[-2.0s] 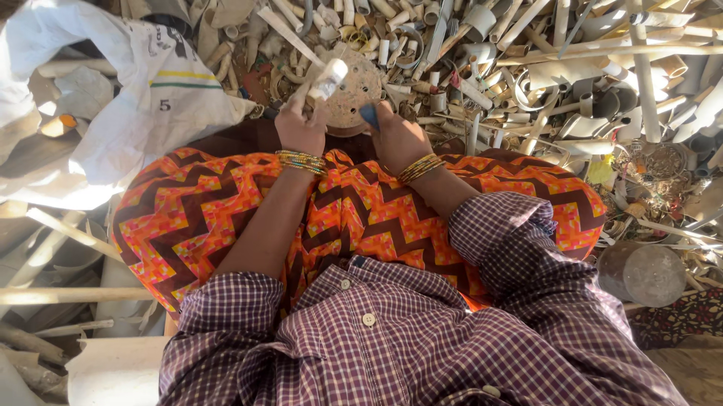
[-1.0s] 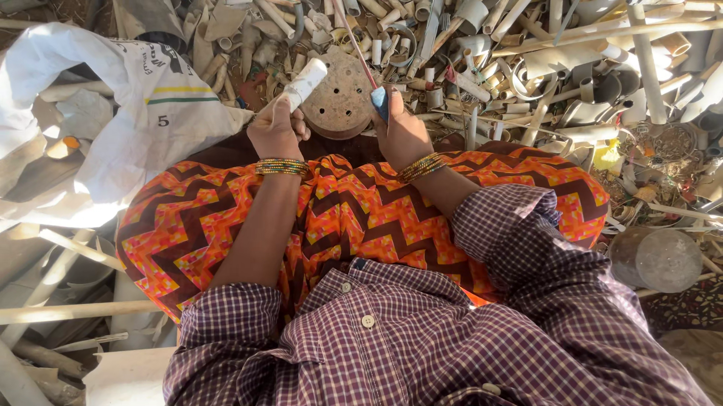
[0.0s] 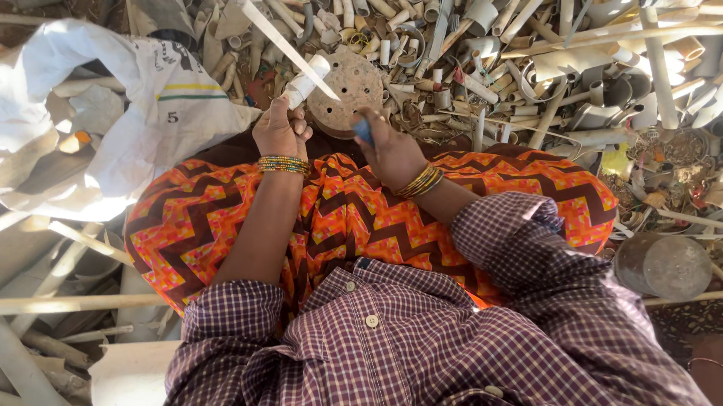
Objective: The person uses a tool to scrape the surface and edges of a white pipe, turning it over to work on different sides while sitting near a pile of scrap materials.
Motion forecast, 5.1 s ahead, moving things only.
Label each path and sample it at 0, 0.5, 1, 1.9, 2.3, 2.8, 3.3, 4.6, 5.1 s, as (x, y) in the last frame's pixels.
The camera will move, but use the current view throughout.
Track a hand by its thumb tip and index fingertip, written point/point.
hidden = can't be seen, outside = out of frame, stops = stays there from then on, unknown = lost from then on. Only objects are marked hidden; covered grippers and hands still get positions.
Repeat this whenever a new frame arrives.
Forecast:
short white plastic pipe: (304, 82) (305, 83) (352, 116) (313, 108) (311, 102) (312, 110) (304, 99) (312, 94) (322, 88)
long red blade with blue handle: (307, 71) (379, 42) (357, 58) (309, 67) (307, 81) (307, 72) (301, 80) (296, 90) (309, 55)
left hand: (282, 94)/(292, 95) (279, 101)/(290, 104) (341, 111)/(343, 96) (289, 102)/(310, 111) (287, 99)/(305, 108) (289, 101)/(308, 112) (285, 96)/(302, 103) (290, 98)/(310, 102) (300, 98)/(307, 92)
right hand: (363, 138)/(369, 109) (381, 104)/(396, 84) (353, 139)/(366, 135) (358, 136)/(367, 109) (358, 139)/(370, 114) (358, 126)/(372, 108) (354, 132)/(361, 102) (357, 126)/(371, 106) (364, 132)/(375, 103)

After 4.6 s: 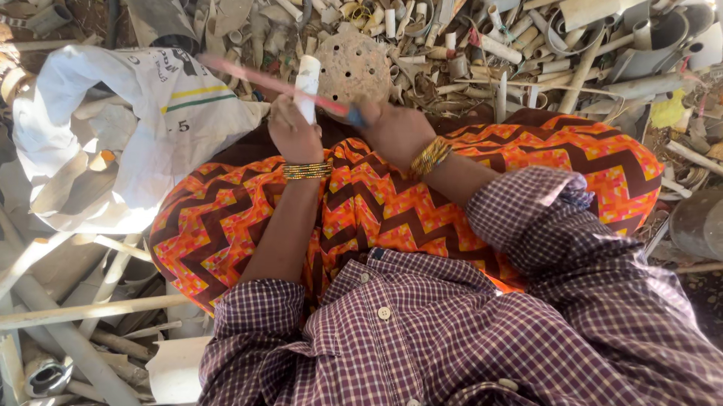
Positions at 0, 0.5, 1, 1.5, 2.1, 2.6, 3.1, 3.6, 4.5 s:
short white plastic pipe: (306, 89) (313, 83) (302, 88) (298, 89) (306, 80) (315, 77) stops
long red blade with blue handle: (287, 89) (293, 51) (332, 46) (281, 73) (300, 63) (315, 58) (313, 59) (311, 61) (393, 8)
left hand: (283, 98)/(306, 98) (292, 97)/(299, 89) (275, 96)/(296, 94) (268, 94)/(286, 92) (292, 87)/(300, 81) (308, 87)/(317, 83) (305, 88)/(316, 84) (303, 88)/(315, 88) (306, 89)/(308, 87)
right hand: (356, 116)/(368, 93) (362, 123)/(371, 90) (367, 106)/(381, 74) (350, 128)/(358, 100) (348, 127)/(363, 106) (360, 113)/(376, 86) (363, 113)/(378, 86) (362, 114)/(377, 89) (402, 57)/(410, 41)

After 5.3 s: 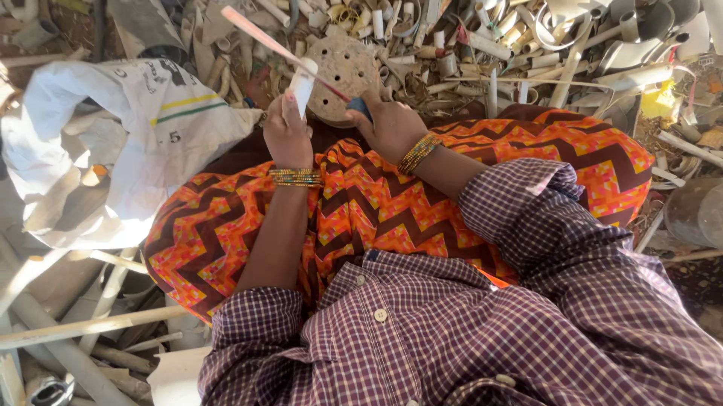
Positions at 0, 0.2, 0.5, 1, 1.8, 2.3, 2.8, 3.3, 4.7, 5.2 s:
long red blade with blue handle: (299, 63) (299, 57) (311, 52) (281, 61) (277, 62) (327, 38) (271, 99) (324, 43) (284, 54) (289, 57)
left hand: (290, 93)/(294, 91) (290, 93)/(297, 91) (288, 92)/(292, 85) (289, 91)/(296, 82) (270, 90)/(295, 94) (272, 98)/(296, 100) (272, 98)/(299, 99) (276, 101)/(302, 101) (287, 97)/(308, 103) (274, 101)/(299, 108)
right hand: (350, 110)/(363, 95) (348, 111)/(364, 91) (348, 111)/(365, 89) (351, 111)/(372, 87) (344, 121)/(356, 90) (358, 92)/(371, 64) (344, 129)/(345, 93) (360, 96)/(375, 79) (348, 113)/(355, 82) (344, 99)/(360, 81)

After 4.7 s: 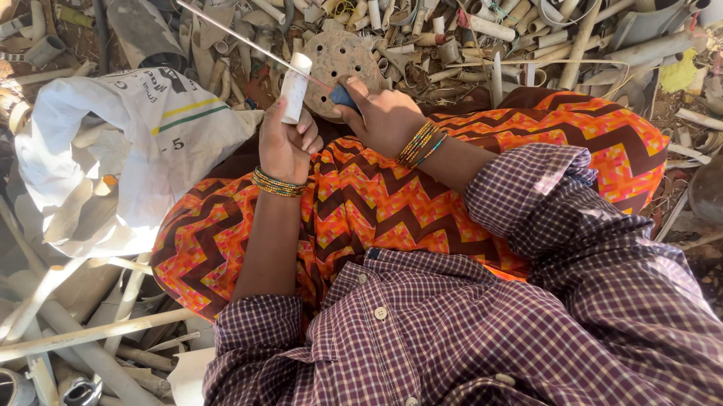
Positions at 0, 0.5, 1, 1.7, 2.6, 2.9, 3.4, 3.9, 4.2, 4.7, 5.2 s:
short white plastic pipe: (295, 88) (285, 93) (288, 92) (289, 88) (303, 94) (334, 100) (293, 83) (291, 79) stops
long red blade with blue handle: (271, 56) (276, 58) (276, 53) (256, 106) (341, 30) (360, 33) (268, 82) (279, 63) (273, 72) (299, 58) (295, 55)
left hand: (278, 99)/(300, 103) (266, 104)/(292, 109) (272, 101)/(296, 103) (265, 98)/(306, 82) (281, 99)/(320, 94) (315, 108)/(327, 99) (269, 99)/(288, 104) (275, 100)/(286, 86) (278, 100)/(282, 81) (263, 100)/(283, 101) (252, 100)/(282, 93)
right hand: (340, 111)/(345, 79) (335, 96)/(351, 76) (340, 111)/(352, 89) (337, 131)/(341, 101) (345, 82)/(356, 59) (346, 82)/(358, 74) (332, 131)/(326, 96) (337, 123)/(325, 82) (331, 129)/(320, 90) (338, 119)/(329, 76) (338, 112)/(330, 74)

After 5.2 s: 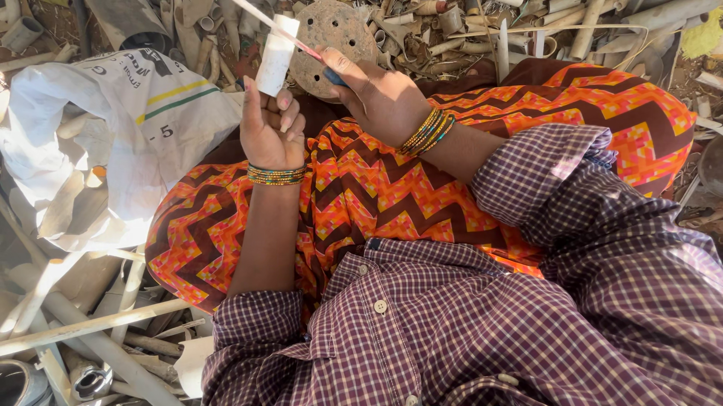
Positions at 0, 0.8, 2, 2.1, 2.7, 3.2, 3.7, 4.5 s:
short white plastic pipe: (277, 55) (276, 63) (275, 66) (276, 68) stops
long red blade with blue handle: (282, 32) (245, 89) (269, 42) (269, 44) (237, 71) (245, 87) (265, 50) (255, 54)
left hand: (241, 83)/(272, 74) (246, 83)/(285, 79) (251, 87)/(280, 89) (248, 84)/(279, 83) (240, 81)/(276, 75) (241, 82)/(279, 86) (241, 82)/(277, 78) (245, 90)/(273, 87)
right hand: (332, 93)/(322, 51) (324, 125)/(303, 84) (331, 106)/(317, 60) (332, 105)/(318, 60) (325, 122)/(302, 80) (323, 126)/(299, 86) (330, 112)/(313, 67) (324, 121)/(303, 77)

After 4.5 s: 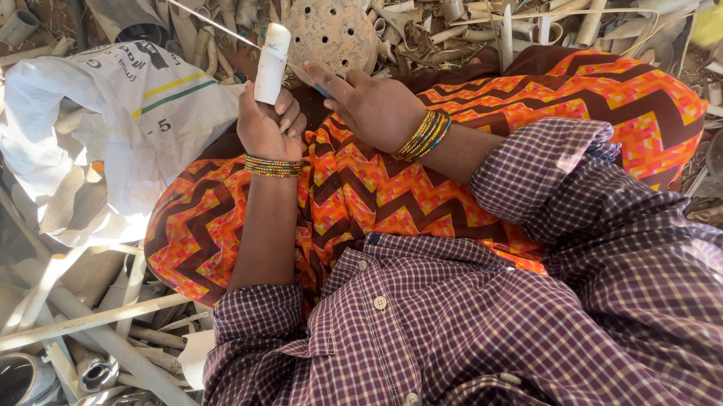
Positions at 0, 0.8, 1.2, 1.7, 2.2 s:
long red blade with blue handle: (254, 45) (248, 50) (262, 46) (256, 54) (340, 4)
left hand: (245, 83)/(274, 80) (242, 85)/(264, 75) (239, 77)/(260, 77) (240, 78)/(257, 81) (241, 80)/(263, 81)
right hand: (326, 113)/(303, 68) (328, 113)/(308, 66) (328, 107)/(310, 59) (327, 113)/(309, 66) (356, 50)/(361, 3)

